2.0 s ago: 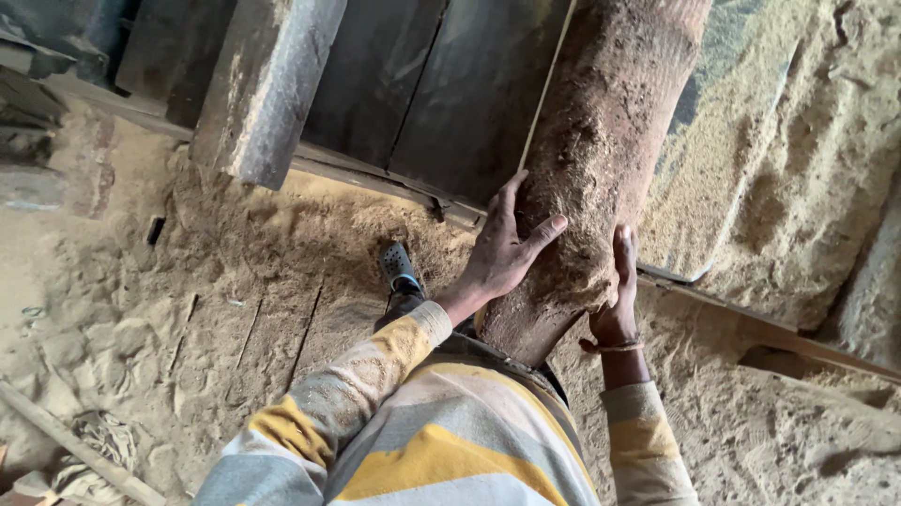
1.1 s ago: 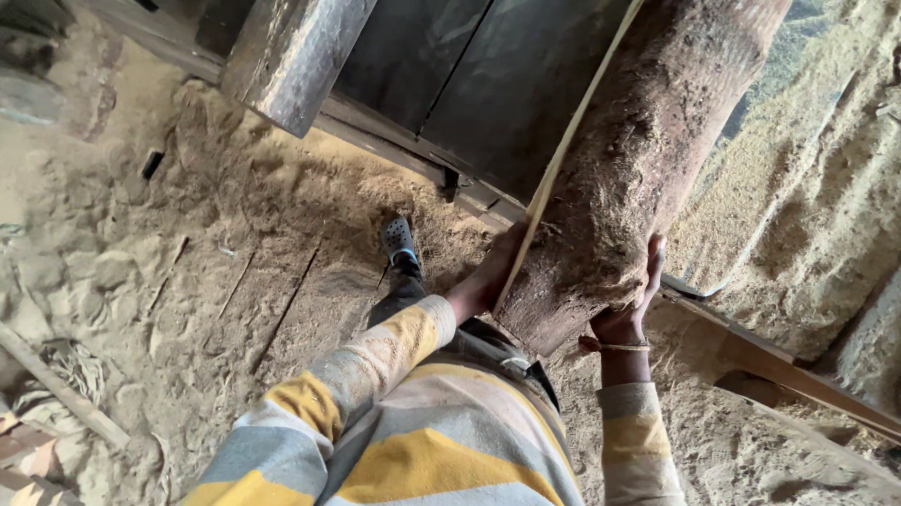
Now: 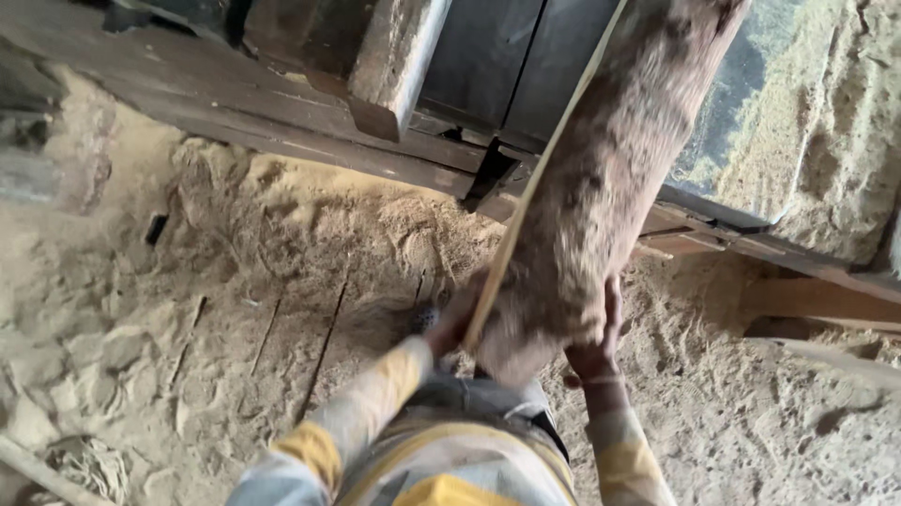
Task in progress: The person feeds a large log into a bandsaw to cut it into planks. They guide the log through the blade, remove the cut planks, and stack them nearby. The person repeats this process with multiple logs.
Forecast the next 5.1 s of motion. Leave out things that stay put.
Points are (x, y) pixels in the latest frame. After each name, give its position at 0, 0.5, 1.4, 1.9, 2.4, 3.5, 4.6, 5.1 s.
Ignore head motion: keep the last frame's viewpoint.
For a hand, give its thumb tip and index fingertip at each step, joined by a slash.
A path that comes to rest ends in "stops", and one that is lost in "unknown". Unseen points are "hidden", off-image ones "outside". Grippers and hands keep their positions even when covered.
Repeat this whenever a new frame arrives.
large bark-covered log with sawn sides: (608, 162) (601, 234) (472, 296) (442, 315) (438, 291) (452, 265) (444, 199) (434, 161)
left hand: (482, 263)/(498, 274) (483, 360)/(507, 381) (329, 483)/(334, 462) outside/(313, 490) (299, 448)/(329, 462) (324, 394)/(351, 394) (398, 391)/(364, 311) (402, 366)/(367, 281)
right hand: (583, 288)/(603, 259) (643, 319)/(609, 299) (494, 398)/(481, 374) (470, 420)/(463, 396) (467, 382)/(463, 362) (478, 357)/(472, 343) (478, 307)/(453, 297) (504, 265)/(503, 246)

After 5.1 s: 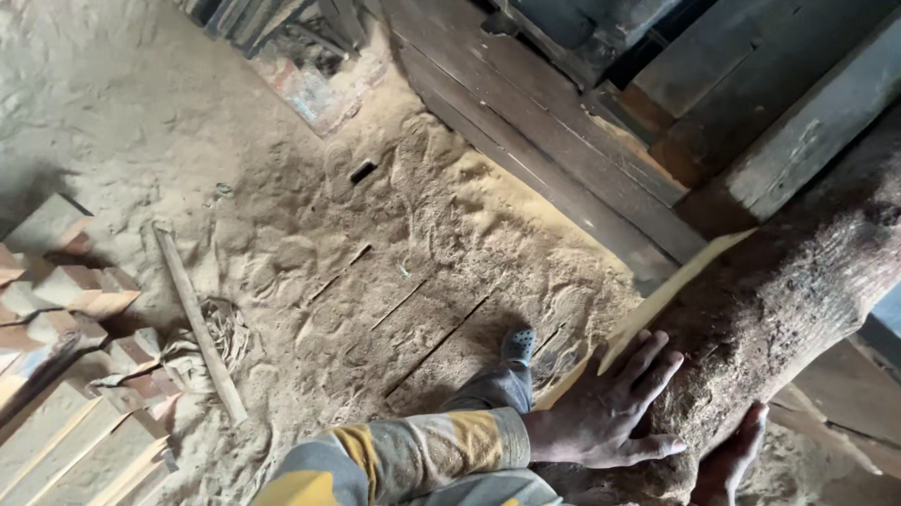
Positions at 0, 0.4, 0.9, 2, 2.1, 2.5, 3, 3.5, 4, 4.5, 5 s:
large bark-covered log with sawn sides: (788, 288) (800, 275) (807, 285) outside outside outside outside outside outside outside outside
left hand: (675, 453)/(675, 354) (664, 444)/(670, 349) (668, 415)/(677, 321) (750, 344)/(751, 259) (757, 342)/(758, 256) (787, 340)/(786, 258) (825, 285)/(821, 218) (873, 217)/(868, 160) outside outside (895, 167)/outside
right hand: (767, 412)/(747, 386) (759, 413)/(728, 380) (746, 414)/(739, 393) (806, 377)/(806, 353) (805, 376)/(804, 350) (885, 361)/(839, 328) outside/(869, 279) outside/(876, 276) (847, 341)/(840, 335) (814, 328)/(829, 329) outside

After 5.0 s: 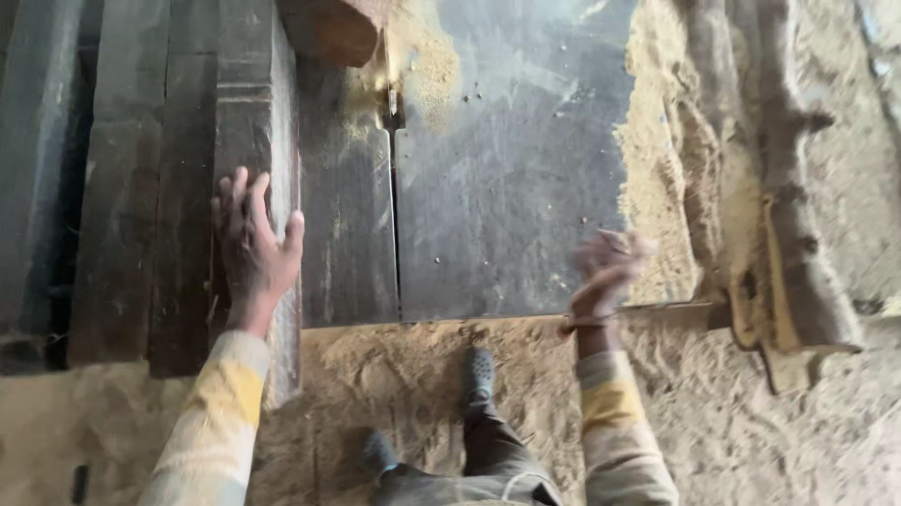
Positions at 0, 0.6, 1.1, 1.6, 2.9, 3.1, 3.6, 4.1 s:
large bark-covered log with sawn sides: (335, 28) (335, 28) (335, 28) (335, 28) (573, 229) (575, 233) (529, 254) (472, 251)
left hand: (294, 215)/(262, 178) (318, 270)/(254, 221) (310, 272)/(260, 228) (309, 272)/(260, 228) (306, 260)/(260, 219) (304, 258)/(257, 218) (422, 342)/(405, 309) (419, 376)/(436, 368)
right hand: (623, 236)/(597, 219) (647, 199)/(546, 165) (481, 327)/(503, 286) (492, 347)/(490, 324) (646, 322)/(654, 273) (658, 323)/(658, 275) (597, 349)/(595, 299) (506, 374)/(531, 327)

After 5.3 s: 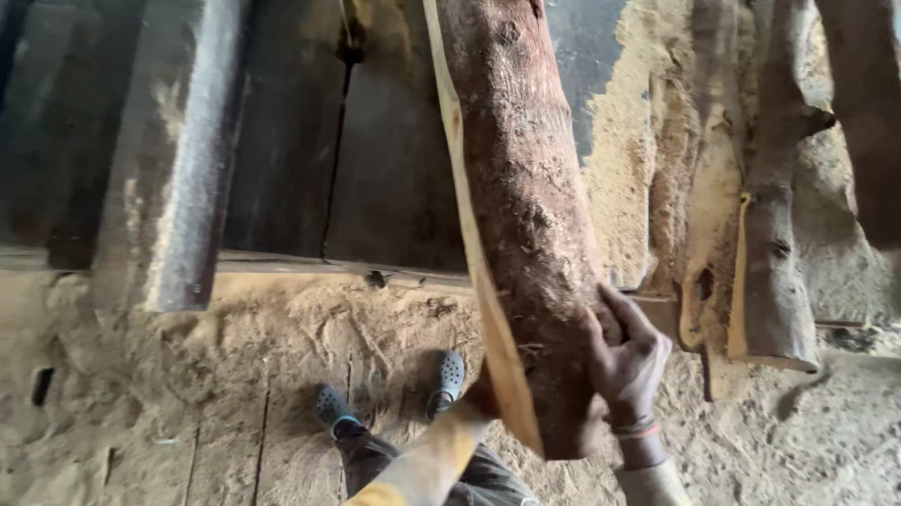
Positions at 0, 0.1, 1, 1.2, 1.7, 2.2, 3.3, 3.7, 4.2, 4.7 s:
large bark-covered log with sawn sides: (521, 197) (505, 199) (528, 166) (519, 163) (504, 168) (494, 185) (427, 206) (427, 206) (427, 206) hidden
thick dark wooden beam: (172, 141) (172, 141) (172, 141) (172, 141) (172, 141) (172, 141) (238, 190) (243, 156) (243, 127) (287, 169)
left hand: (514, 332)/(557, 341) (477, 327)/(526, 335) (494, 354)/(479, 308) (495, 353)/(475, 304) (495, 348)/(475, 298) (495, 340)/(480, 298) (255, 290)/(245, 283) (259, 290)/(278, 289) (227, 281)/(255, 278) (256, 291)/(286, 291)
right hand: (585, 308)/(605, 283) (570, 314)/(588, 291) (493, 235)/(520, 201) (488, 240)/(515, 209) (482, 240)/(517, 202) (476, 235)/(528, 194) (359, 238)/(369, 198) (282, 219)/(315, 155) (312, 192)/(341, 134) (188, 238)/(175, 204)

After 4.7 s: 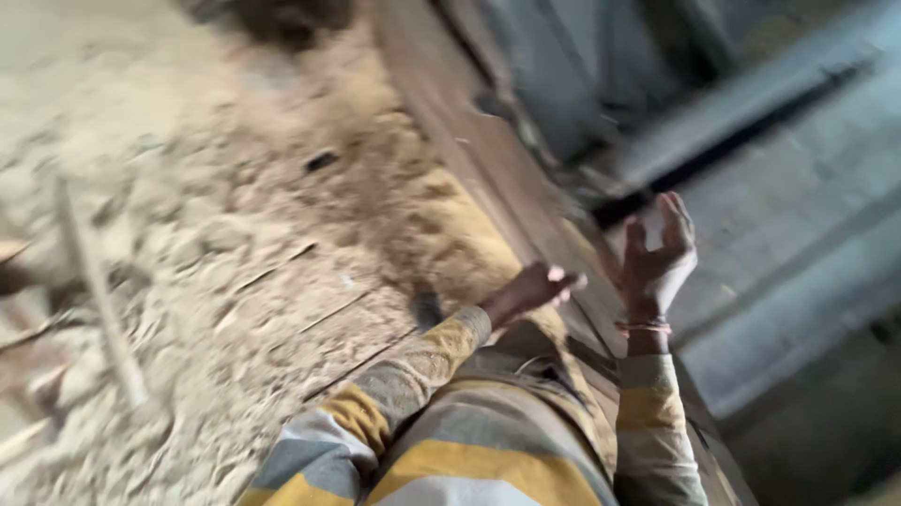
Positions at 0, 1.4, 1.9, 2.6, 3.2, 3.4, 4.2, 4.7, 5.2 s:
dark notched wooden bar: hidden outside outside outside outside (267, 3) (237, 35) (227, 15) (298, 52)
left hand: (577, 275)/(572, 286) outside outside (179, 11)/outside outside (203, 16)/outside outside outside outside
right hand: (632, 222)/(659, 199) (278, 62)/(285, 58) outside outside (191, 20)/(216, 29) (210, 21)/(222, 33) (197, 33)/(225, 53) (187, 1)/(214, 22) (221, 70)/(277, 80)

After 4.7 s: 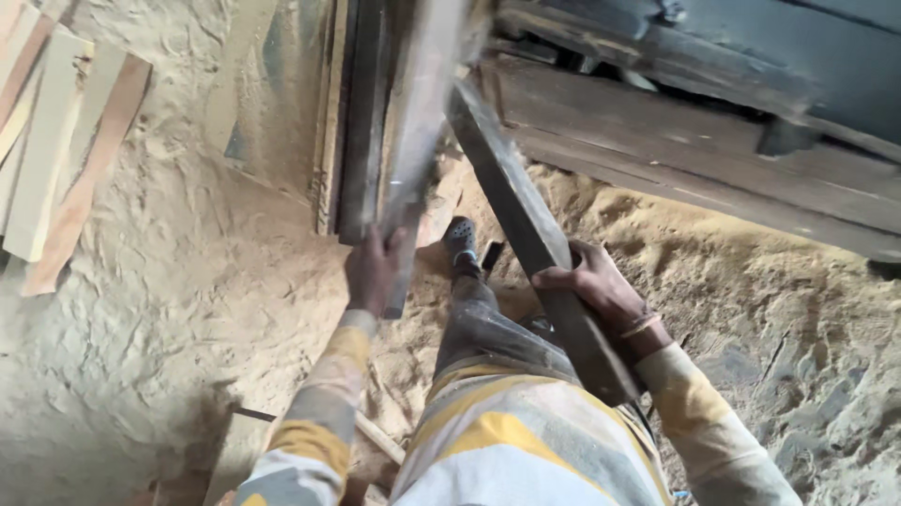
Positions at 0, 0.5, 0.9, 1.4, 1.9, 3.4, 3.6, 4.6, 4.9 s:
dark notched wooden bar: (535, 239) (709, 241) outside outside outside outside outside outside outside
thin dark wooden slat: (420, 134) (647, 58) outside outside outside outside outside outside outside
left hand: (402, 231)/(381, 224) (531, 172)/(504, 175) outside/(853, 148) outside outside outside outside outside outside/(854, 173)
right hand: (546, 277)/(547, 264) (711, 359)/(715, 298) outside outside outside outside outside outside outside

